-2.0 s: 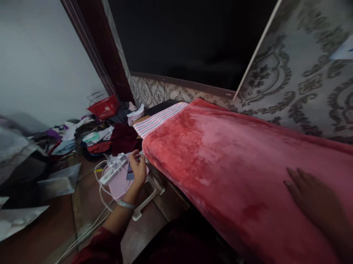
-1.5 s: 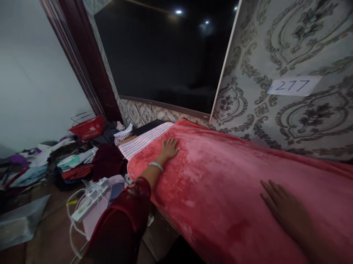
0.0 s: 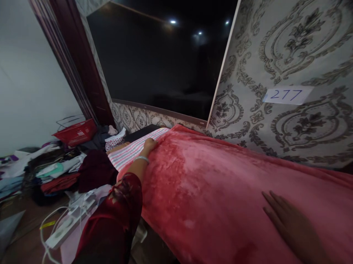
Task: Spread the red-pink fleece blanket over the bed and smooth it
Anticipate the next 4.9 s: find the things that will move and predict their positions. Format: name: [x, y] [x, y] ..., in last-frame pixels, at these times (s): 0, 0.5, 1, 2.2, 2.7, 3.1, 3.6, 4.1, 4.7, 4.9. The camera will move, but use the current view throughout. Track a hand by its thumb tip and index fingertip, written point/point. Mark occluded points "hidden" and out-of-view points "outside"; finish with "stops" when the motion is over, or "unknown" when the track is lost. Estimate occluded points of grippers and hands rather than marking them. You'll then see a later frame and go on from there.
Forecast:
red-pink fleece blanket: [254, 202] [248, 198] [256, 211] [246, 196] [248, 198] [251, 203] [261, 218] [247, 218] [245, 221] [244, 221]
left hand: [157, 142]/[156, 143] [154, 142]/[155, 144] [157, 141]/[156, 140] [156, 133]/[155, 132] [156, 137]/[158, 138] [186, 159]/[188, 155] [184, 149]/[184, 152] [184, 145]/[183, 147] [182, 144]/[181, 145] [183, 144]/[181, 145]
right hand: [268, 211]/[263, 194] [274, 215]/[265, 194] [267, 207]/[264, 194] [190, 163]/[193, 155] [192, 160]/[191, 163] [193, 159]/[191, 162] [215, 165]/[213, 164] [240, 185]/[241, 175] [243, 183]/[244, 180] [247, 182]/[245, 184]

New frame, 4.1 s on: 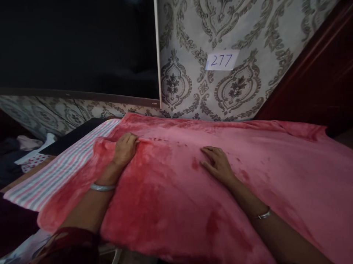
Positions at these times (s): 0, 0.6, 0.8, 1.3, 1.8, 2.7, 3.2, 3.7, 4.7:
red-pink fleece blanket: [210, 183] [210, 182] [209, 182] [210, 181] [212, 179] [211, 183] [221, 186] [231, 195] [225, 183]
left hand: [138, 139]/[138, 142] [135, 138]/[134, 140] [135, 138]/[134, 140] [135, 139]/[131, 144] [134, 140]/[130, 146] [141, 146]/[138, 150] [126, 148]/[123, 153] [137, 154]/[133, 160] [199, 154]/[195, 155]
right hand: [200, 161]/[199, 150] [203, 157]/[202, 153] [205, 155]/[204, 157] [212, 151]/[211, 155] [216, 155]/[215, 160] [207, 162]/[211, 167] [219, 165]/[218, 170] [217, 169]/[215, 173] [281, 162]/[276, 152]

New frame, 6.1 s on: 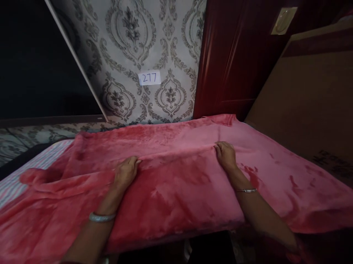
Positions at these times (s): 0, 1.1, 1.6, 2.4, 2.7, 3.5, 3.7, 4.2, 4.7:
red-pink fleece blanket: [168, 175] [166, 174] [161, 178] [154, 168] [159, 166] stops
left hand: [139, 160]/[137, 164] [134, 160]/[133, 165] [106, 157]/[109, 161] [185, 170]/[186, 172] [189, 176]/[186, 179] [182, 168]/[181, 174] stops
right hand: [215, 145]/[213, 146] [214, 147]/[212, 149] [211, 152]/[207, 153] [194, 167]/[192, 166] [252, 141]/[254, 131] [276, 132]/[274, 134] [266, 137]/[266, 142] [275, 146]/[269, 137] [286, 145]/[276, 140]

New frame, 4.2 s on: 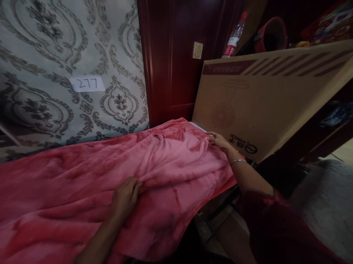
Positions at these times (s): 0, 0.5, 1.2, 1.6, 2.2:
right hand: [208, 140]/[205, 134] [213, 138]/[208, 135] [217, 136]/[214, 137] [214, 135]/[217, 137] [214, 132]/[212, 133]

